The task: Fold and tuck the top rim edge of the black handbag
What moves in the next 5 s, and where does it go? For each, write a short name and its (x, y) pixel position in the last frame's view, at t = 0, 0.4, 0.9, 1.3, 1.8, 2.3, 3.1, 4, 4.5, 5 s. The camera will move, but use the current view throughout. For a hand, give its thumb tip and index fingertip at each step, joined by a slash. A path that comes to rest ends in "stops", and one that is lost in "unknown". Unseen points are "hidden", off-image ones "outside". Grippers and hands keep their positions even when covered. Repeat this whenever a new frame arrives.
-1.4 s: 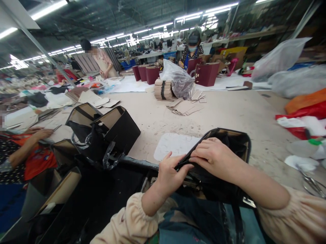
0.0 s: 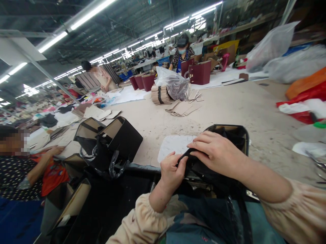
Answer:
black handbag: (219, 163) (216, 160) (214, 161) (214, 160) (214, 162) (211, 161) (210, 156) (210, 155) (209, 153) (211, 152)
left hand: (185, 158)/(188, 158) (187, 159)/(189, 161) (186, 158)/(188, 159) (186, 157)/(188, 159) (187, 158)/(188, 160) (187, 158)/(187, 159) (188, 143)/(185, 149) (191, 144)/(187, 152) (198, 137)/(193, 143) (199, 135)/(192, 143)
right hand: (193, 151)/(189, 148) (185, 150)/(181, 144) (194, 143)/(190, 132) (202, 149)/(203, 147) (202, 141)/(206, 144) (200, 140)/(201, 137) (204, 139)/(199, 132) (207, 135)/(205, 133) (209, 134)/(205, 130) (215, 129)/(212, 129)

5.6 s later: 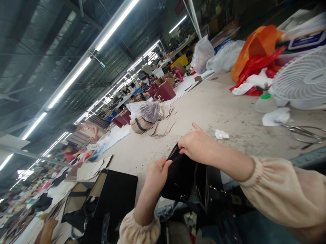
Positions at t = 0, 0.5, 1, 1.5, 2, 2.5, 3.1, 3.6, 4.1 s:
left hand: (169, 161)/(169, 170) (172, 162)/(168, 173) (175, 162)/(171, 171) (176, 152)/(173, 160) (178, 153)/(174, 162) (182, 149)/(180, 153) (179, 146)/(178, 152) stops
right hand: (182, 151)/(185, 152) (180, 146)/(180, 144) (180, 147)/(181, 148) (185, 146)/(182, 141) (183, 143)/(185, 144) (184, 142)/(183, 142) (191, 141)/(185, 134) (187, 142)/(189, 143) (185, 139)/(188, 140)

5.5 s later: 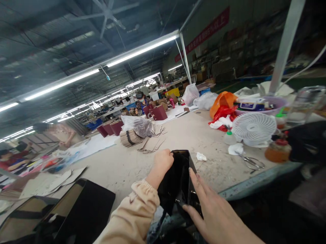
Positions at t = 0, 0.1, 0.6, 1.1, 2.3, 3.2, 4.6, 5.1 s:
black handbag: (178, 183) (178, 186) (177, 186) (170, 190) (173, 181) (171, 184) (164, 177) (165, 177)
left hand: (171, 153)/(170, 157) (170, 154)/(168, 156) (157, 166)/(156, 174) (152, 178)/(148, 187) (169, 164)/(169, 167) (170, 163)/(166, 166) (162, 160)/(158, 165) (161, 161)/(158, 165)
right hand: (190, 204)/(192, 169) (189, 216)/(188, 179) (201, 178)/(192, 156) (189, 180)/(182, 165) (182, 164)/(182, 167) (178, 169)/(177, 161) (169, 162)/(168, 160) (174, 150)/(176, 156)

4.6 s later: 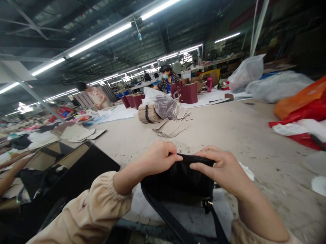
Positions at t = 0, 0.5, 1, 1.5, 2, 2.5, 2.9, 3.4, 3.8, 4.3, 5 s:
left hand: (182, 158)/(174, 163) (181, 159)/(173, 163) (181, 159)/(174, 163) (181, 159)/(173, 164) (181, 159)/(174, 162) (180, 159)/(174, 162) (176, 161)/(166, 162) (173, 155)/(168, 159) (177, 164)/(173, 160) (174, 153)/(169, 158) (175, 152)/(169, 158)
right hand: (193, 165)/(193, 162) (210, 150)/(209, 160) (204, 158)/(203, 163) (210, 157)/(204, 153) (191, 160)/(190, 160) (185, 164)/(189, 153) (184, 158)/(186, 160) (186, 158)/(189, 162) (188, 157)/(191, 158) stops

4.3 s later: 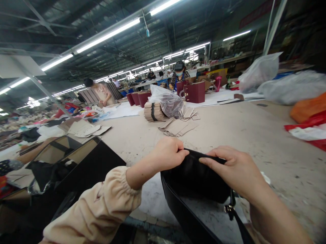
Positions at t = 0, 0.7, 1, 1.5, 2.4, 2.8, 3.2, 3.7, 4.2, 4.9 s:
left hand: (188, 152)/(182, 158) (188, 152)/(182, 158) (188, 160)/(181, 163) (188, 152)/(182, 158) (187, 153)/(182, 159) (187, 154)/(181, 160) (184, 163)/(179, 160) (181, 151)/(176, 155) (181, 154)/(176, 157) (185, 151)/(178, 155)
right hand: (202, 158)/(205, 162) (202, 158)/(206, 161) (202, 158)/(205, 160) (202, 157)/(206, 160) (202, 158)/(207, 165) (198, 157)/(196, 145) (195, 155)/(192, 152) (196, 155)/(193, 153) (195, 155)/(193, 153) (199, 155)/(196, 157)

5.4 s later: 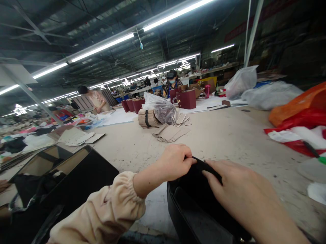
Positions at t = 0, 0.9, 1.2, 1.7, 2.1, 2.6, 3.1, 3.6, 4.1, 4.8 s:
black handbag: (203, 205) (203, 202) (203, 201) (200, 200) (201, 200) (199, 198) stops
left hand: (196, 161)/(190, 165) (194, 171)/(180, 162) (185, 163)/(181, 166) (185, 172)/(181, 162) (193, 177)/(184, 166) (182, 156)/(178, 162) (183, 153)/(176, 160) (184, 155)/(177, 161) (183, 152)/(177, 158) (183, 151)/(177, 157)
right hand: (209, 171)/(205, 167) (201, 162)/(201, 167) (202, 161)/(202, 166) (199, 161)/(199, 165) (200, 160)/(200, 165) (201, 159)/(199, 160) (200, 160)/(199, 162) (201, 159)/(200, 161) (200, 159)/(200, 164) (200, 160)/(198, 161)

